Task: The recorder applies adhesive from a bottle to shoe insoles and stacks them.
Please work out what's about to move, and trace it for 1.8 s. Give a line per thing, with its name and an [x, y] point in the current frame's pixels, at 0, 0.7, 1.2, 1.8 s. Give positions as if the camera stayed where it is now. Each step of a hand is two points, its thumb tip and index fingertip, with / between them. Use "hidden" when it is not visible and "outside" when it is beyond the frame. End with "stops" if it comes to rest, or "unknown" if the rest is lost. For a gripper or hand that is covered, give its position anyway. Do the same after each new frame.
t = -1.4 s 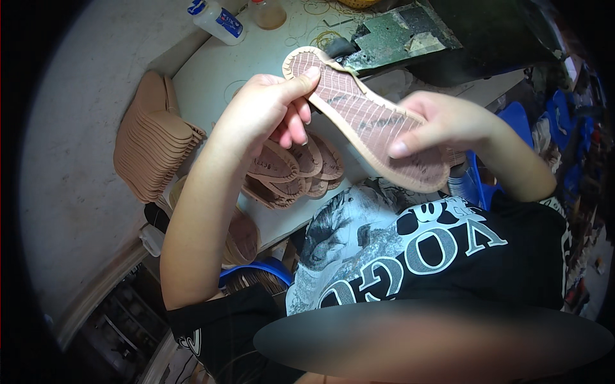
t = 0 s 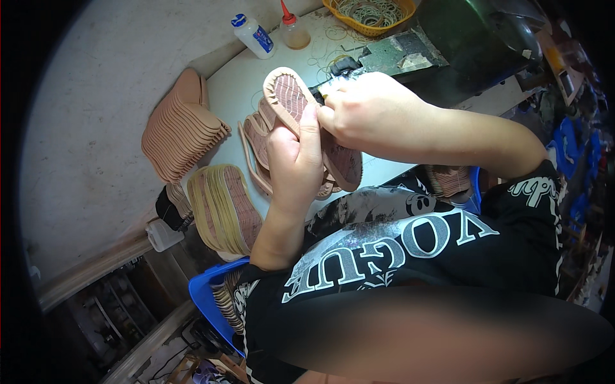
pink insole with beige edging: [315, 130] [308, 129] [303, 125] [344, 117]
left hand: [310, 110]/[318, 104] [310, 117]/[310, 102] [293, 110]/[289, 95] [312, 69]/[308, 74]
right hand: [343, 128]/[350, 120] [333, 122]/[334, 114] [334, 164]/[344, 154] [368, 136]/[352, 135]

